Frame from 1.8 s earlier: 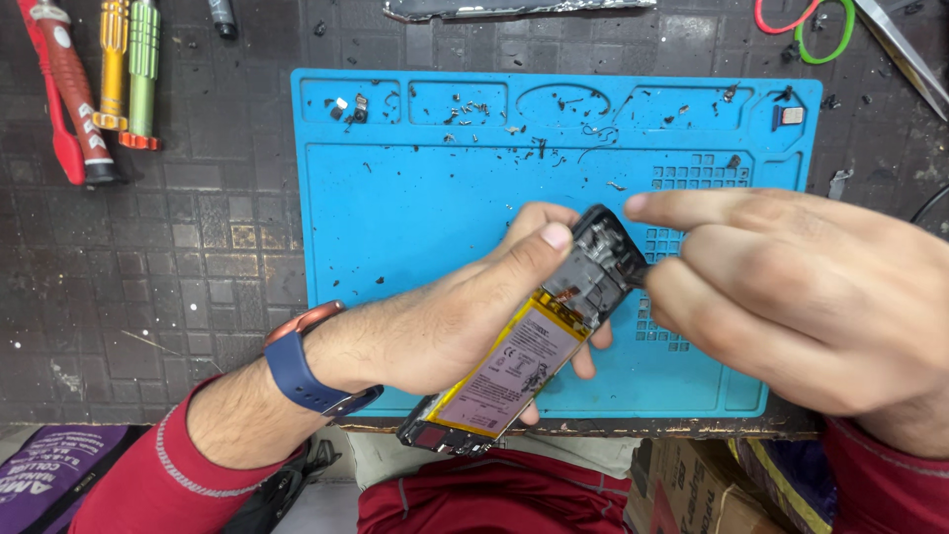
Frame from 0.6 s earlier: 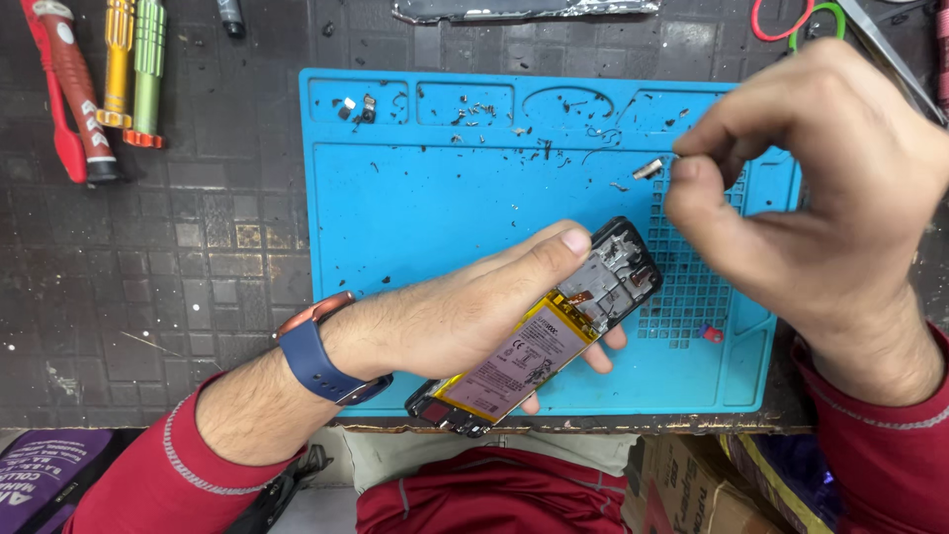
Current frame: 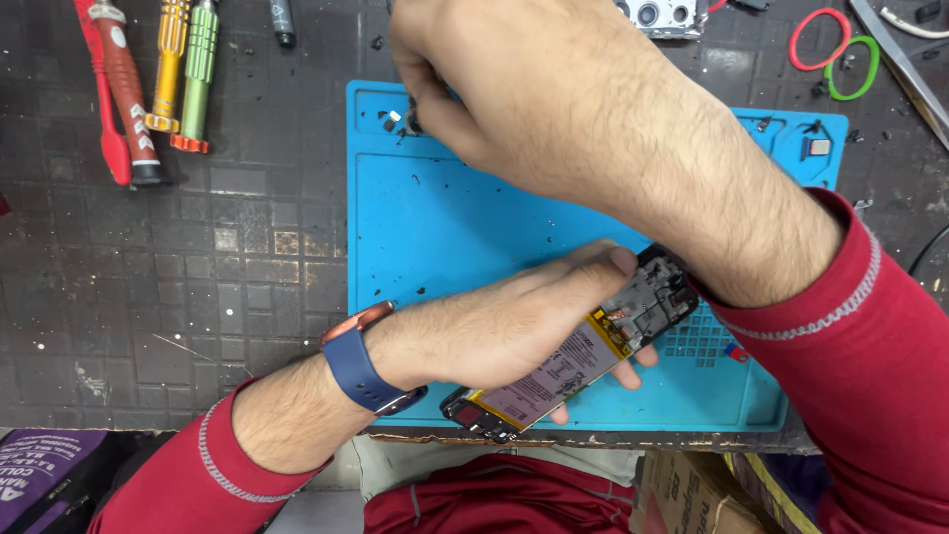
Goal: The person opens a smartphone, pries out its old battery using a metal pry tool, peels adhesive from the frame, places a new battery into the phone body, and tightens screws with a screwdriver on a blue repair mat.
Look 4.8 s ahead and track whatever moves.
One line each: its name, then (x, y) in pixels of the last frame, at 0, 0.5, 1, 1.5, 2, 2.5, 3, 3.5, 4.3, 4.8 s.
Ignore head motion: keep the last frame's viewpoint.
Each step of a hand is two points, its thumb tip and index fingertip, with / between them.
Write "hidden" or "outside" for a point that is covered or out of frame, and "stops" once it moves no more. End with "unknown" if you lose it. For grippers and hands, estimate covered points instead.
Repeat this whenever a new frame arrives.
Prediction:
opened smartphone with yellow-edged battery: (578, 347) (579, 344) (577, 319) (588, 300) (594, 329) (594, 333) (589, 330) (590, 323) stops
square camera module with black lens: (414, 122) (370, 120) stops
small silver-backed camera module: (679, 297) (681, 294) (679, 267) hidden hidden hidden hidden hidden hidden hidden
left hand: (619, 273)/(647, 305) (622, 256)/(645, 304) (589, 218)/(664, 288) (609, 261)/(635, 209) (579, 350)/(635, 238) (571, 361)/(636, 226) (568, 358)/(627, 229) (569, 343)/(641, 236) (564, 329)/(628, 233) (553, 326)/(621, 235)

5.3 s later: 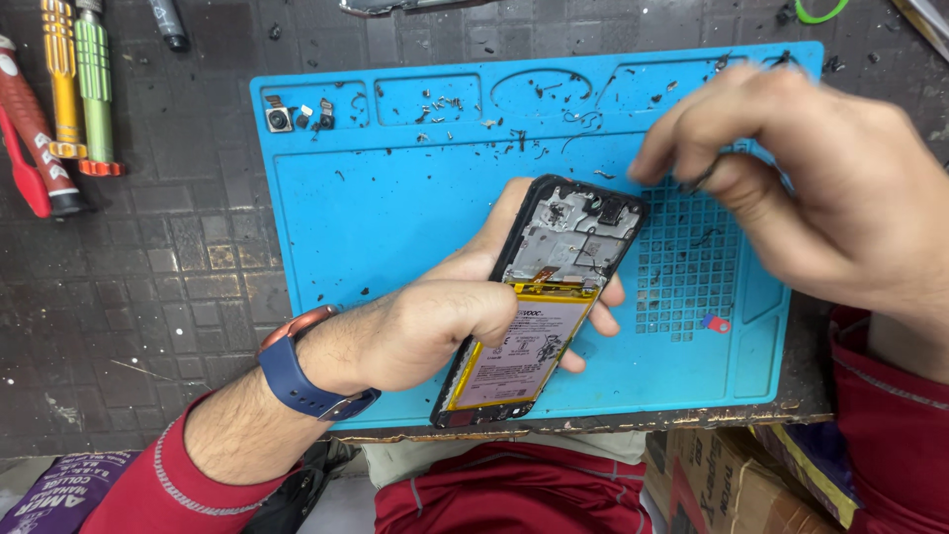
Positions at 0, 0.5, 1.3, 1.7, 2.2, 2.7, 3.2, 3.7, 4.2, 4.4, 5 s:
opened smartphone with yellow-edged battery: (541, 303) (543, 302) (544, 296) (549, 294) (544, 301) (550, 300) (532, 276) (530, 267) stops
small silver-backed camera module: (703, 175) (719, 117) (719, 51) outside (335, 89) (321, 96) stops
left hand: (503, 318)/(588, 208) (504, 322)/(586, 204) (512, 305)/(583, 205) (520, 301)/(588, 208) (520, 316)/(585, 188) (525, 295)/(586, 210) (510, 237)/(575, 180) (511, 218)/(588, 183) (513, 201)/(599, 203) (503, 202)/(585, 223) (488, 164)/(588, 199)
right hand: (693, 168)/(685, 160) (743, 109)/(747, 86) (748, 52)/(755, 40) (720, 12)/outside (353, 72)/(339, 55) outside (640, 163)/(633, 152) (592, 260)/(580, 219) (604, 317)/(581, 230) (599, 292)/(562, 213) (552, 296)/(545, 252)

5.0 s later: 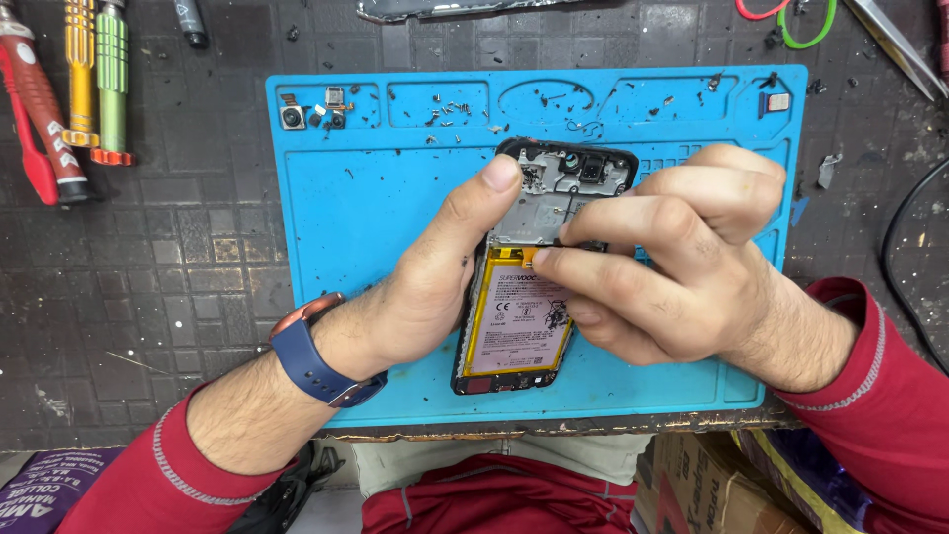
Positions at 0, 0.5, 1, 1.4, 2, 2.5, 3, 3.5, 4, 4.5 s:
opened smartphone with yellow-edged battery: (534, 267) (532, 268) (534, 267) (527, 272) (524, 273) (523, 276) (533, 289) (540, 294) (532, 251) (522, 247)
left hand: (495, 167)/(587, 205) (485, 153)/(599, 199) (487, 163)/(582, 187) (479, 164)/(569, 205) (482, 172)/(563, 205) (484, 194)/(560, 212) (512, 236)/(587, 210) (547, 276)/(596, 245) (553, 255)/(587, 170) (530, 214)/(596, 162)
right hand: (551, 297)/(546, 254) (571, 251)/(552, 206) (562, 285)/(529, 281) (561, 262)/(525, 234) (549, 267)/(522, 235) (534, 263)/(542, 256) (534, 267)/(547, 252) (563, 261)/(590, 244) (574, 234)/(587, 218) (858, 64)/(888, 56)

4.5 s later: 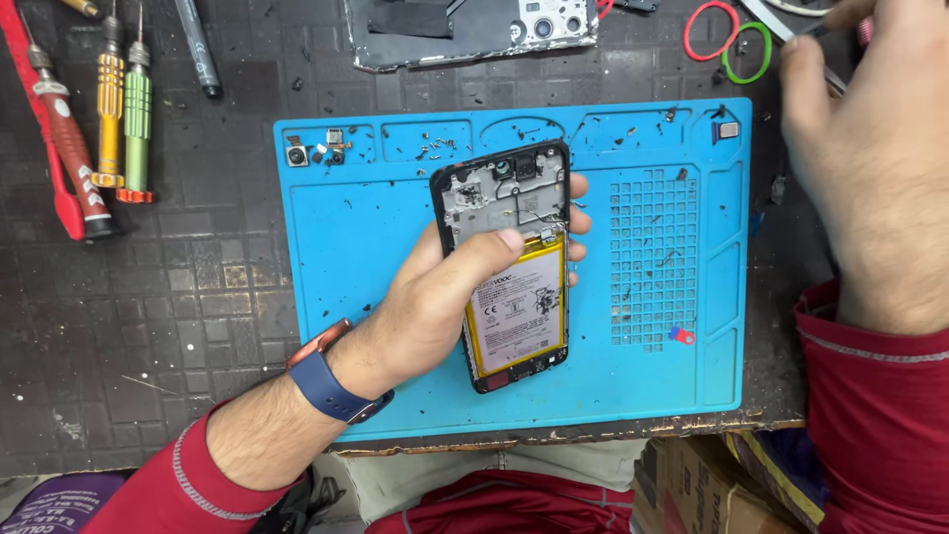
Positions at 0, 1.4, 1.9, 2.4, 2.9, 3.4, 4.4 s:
opened smartphone with yellow-edged battery: (507, 266) (495, 256) (490, 251) (490, 251) (492, 254) (486, 255) (479, 252)
long metal tweezers: (777, 27) (726, 279) (698, 311) (691, 324) (670, 327) (682, 301) (692, 250)
left hand: (512, 235)/(571, 186) (503, 241)/(573, 197) (498, 237)/(563, 189) (498, 236)/(563, 187) (509, 226)/(559, 191) (524, 233)/(553, 194) (508, 245)/(529, 183)
right hand: (804, 93)/(827, 86) (670, 248)/(701, 225) (624, 299)/(660, 288) (615, 310)/(649, 308) (622, 301)/(606, 295) (639, 270)/(598, 272) (602, 240)/(609, 237)

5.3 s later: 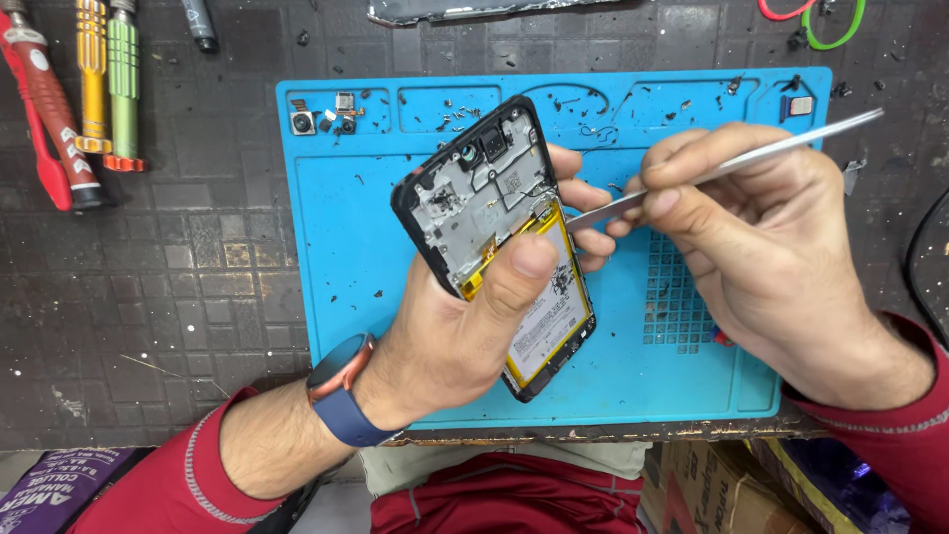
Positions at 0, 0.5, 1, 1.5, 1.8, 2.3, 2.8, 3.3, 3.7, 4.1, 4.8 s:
opened smartphone with yellow-edged battery: (504, 245) (515, 247) (437, 208) (440, 213) (440, 211) (438, 209) (435, 201) (478, 233) (471, 225) (459, 213) (465, 215)
long metal tweezers: (721, 171) (762, 204) (783, 264) (765, 302) (682, 331) (727, 272) (728, 250) (809, 267) (764, 214) (654, 229) (656, 240)
left hand: (529, 248)/(562, 178) (434, 190)/(593, 176) (285, 167)/(480, 153) (319, 213)/(491, 150) (368, 222)/(486, 146) (434, 225)/(492, 152) (417, 208)/(497, 142) (478, 280)/(544, 168) (438, 213)/(540, 152) (494, 253)/(501, 131) (521, 282)/(507, 148)
right hand: (657, 196)/(659, 184) (759, 211)/(746, 183) (763, 277)/(791, 225) (667, 280)/(681, 262) (621, 296)/(642, 289) (635, 255)/(649, 246) (636, 240)/(653, 229) (784, 293)/(735, 223) (740, 246)/(750, 187) (619, 227)/(630, 198) (609, 229)/(627, 209)

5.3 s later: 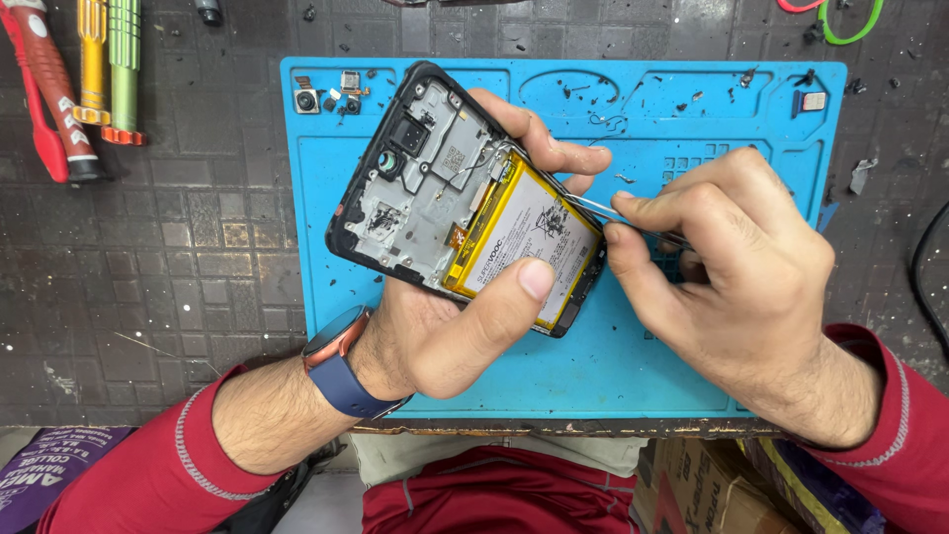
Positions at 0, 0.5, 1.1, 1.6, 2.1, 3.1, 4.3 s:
opened smartphone with yellow-edged battery: (474, 202) (474, 203) (472, 214) (504, 229) (538, 252) (542, 271) (555, 290)
long metal tweezers: (661, 233) (659, 234) (662, 261) (733, 189) (845, 239) (799, 285) (767, 174)
left hand: (535, 274)/(519, 142) (540, 286)/(521, 149) (560, 261)/(520, 150) (474, 208)/(585, 167) (429, 144)/(623, 175) (482, 186)/(630, 210) (545, 233)/(637, 248)
right hand: (618, 226)/(642, 219) (617, 227)/(640, 216) (624, 241)/(641, 236) (705, 199)/(733, 197) (793, 257)/(801, 225) (826, 320)/(840, 266) (775, 185)/(797, 167)

